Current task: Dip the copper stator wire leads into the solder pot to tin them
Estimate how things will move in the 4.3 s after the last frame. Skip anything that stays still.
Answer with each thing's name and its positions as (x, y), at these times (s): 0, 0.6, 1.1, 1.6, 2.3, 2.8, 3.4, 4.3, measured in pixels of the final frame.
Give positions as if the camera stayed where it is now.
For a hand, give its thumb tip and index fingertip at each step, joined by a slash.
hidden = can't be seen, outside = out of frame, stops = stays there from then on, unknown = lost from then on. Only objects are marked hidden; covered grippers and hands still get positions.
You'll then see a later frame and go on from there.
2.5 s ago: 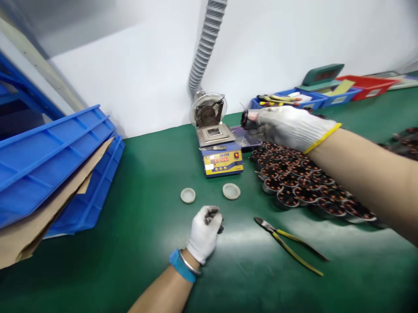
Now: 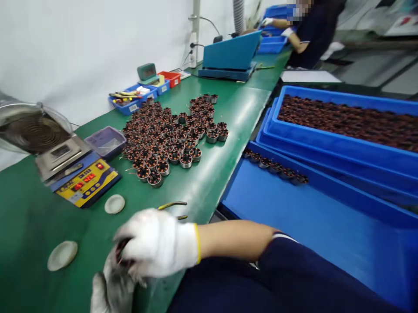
copper-wound stator: (125, 252) (119, 264) (71, 305) (94, 281) (117, 258) (112, 261) (114, 263) (133, 201)
right hand: (128, 264)/(128, 250) (99, 267)/(107, 261) (77, 293)/(78, 300) (102, 235)/(115, 233) (120, 264)/(107, 251) (115, 267)/(97, 256) (116, 267)/(98, 257) (133, 206)/(129, 193)

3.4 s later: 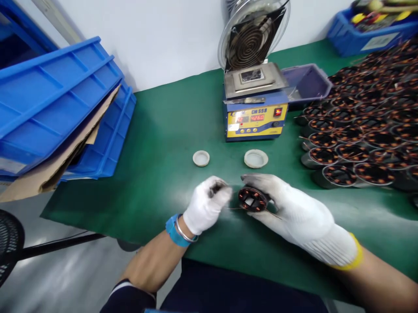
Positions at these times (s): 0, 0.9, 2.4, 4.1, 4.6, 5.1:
copper-wound stator: (253, 199) (284, 164) (265, 27) outside hidden hidden
left hand: (230, 184)/(223, 193) (232, 185)/(228, 188) (237, 191)/(235, 183) (240, 183)/(227, 175) (238, 184)/(225, 174) (247, 190)/(232, 178)
right hand: (249, 202)/(244, 183) (281, 168)/(284, 152) (252, 32)/(267, 42) outside unknown

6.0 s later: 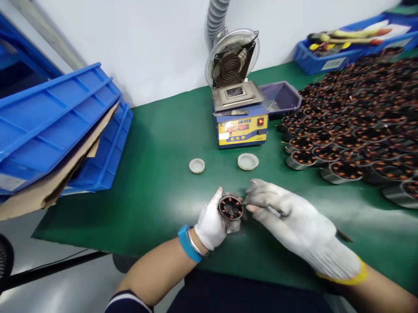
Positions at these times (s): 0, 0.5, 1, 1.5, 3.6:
copper-wound stator: (231, 209) (237, 212) (247, 216) (244, 221) hidden
left hand: (222, 184)/(238, 202) (227, 184)/(246, 208) (243, 204)/(256, 207) unknown
right hand: (252, 203)/(249, 211) (248, 211)/(250, 219) (279, 198)/(277, 204) (253, 222)/(233, 200) unknown

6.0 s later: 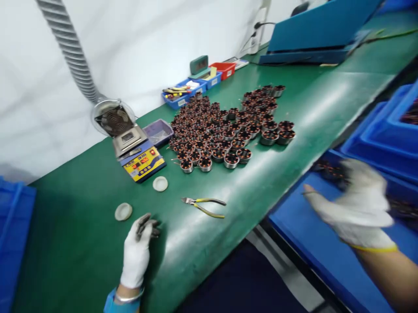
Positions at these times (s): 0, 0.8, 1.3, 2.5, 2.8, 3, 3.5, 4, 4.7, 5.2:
copper-wound stator: (231, 160) (213, 188) (165, 246) (155, 241) (151, 231) (163, 229) (171, 225) (168, 232) (172, 177) (167, 175)
left hand: (153, 221)/(148, 216) (157, 227)/(165, 223) (139, 227)/(171, 239) (128, 246)/(157, 237) (128, 243)/(145, 221) (150, 244)/(149, 218) (139, 236)/(139, 238) (142, 235)/(141, 246) (153, 226)/(153, 232) (153, 226)/(154, 231)
right hand: (307, 186)/(340, 161) (206, 194)/(201, 179) (151, 235)/(154, 227) (148, 237)/(148, 239) (167, 224)/(161, 202) (157, 238)/(146, 221) (162, 231)/(153, 217) (165, 235)/(154, 225) (166, 185)/(163, 174) (158, 182)/(160, 178)

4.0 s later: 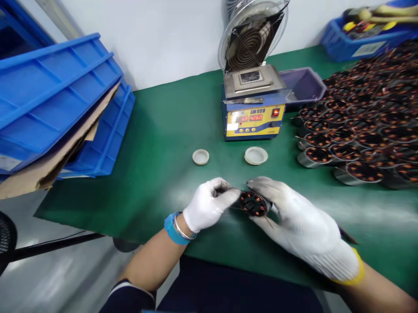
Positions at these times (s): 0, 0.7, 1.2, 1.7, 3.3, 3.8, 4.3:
copper-wound stator: (253, 204) (271, 150) (270, 144) hidden outside hidden hidden
left hand: (238, 191)/(227, 198) (236, 186)/(231, 191) (236, 187)/(232, 191) (236, 187)/(236, 181) (241, 187)/(228, 179) (244, 184)/(233, 179) (249, 190)/(232, 181)
right hand: (253, 206)/(247, 188) (266, 155)/(265, 140) (264, 146)/(262, 142) unknown

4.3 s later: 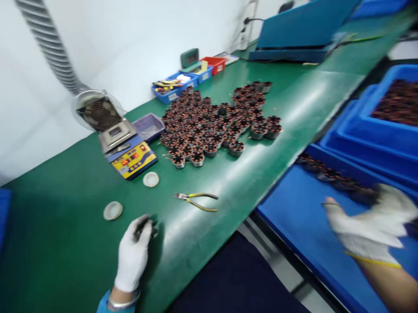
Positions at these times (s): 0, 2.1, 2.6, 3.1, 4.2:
copper-wound stator: (236, 148) hidden (179, 228) (172, 229) (183, 217)
right hand: (325, 197)/(383, 178) (132, 232)/(143, 229) (133, 234)/(140, 237) (116, 252)/(118, 258) (159, 232)/(144, 225)

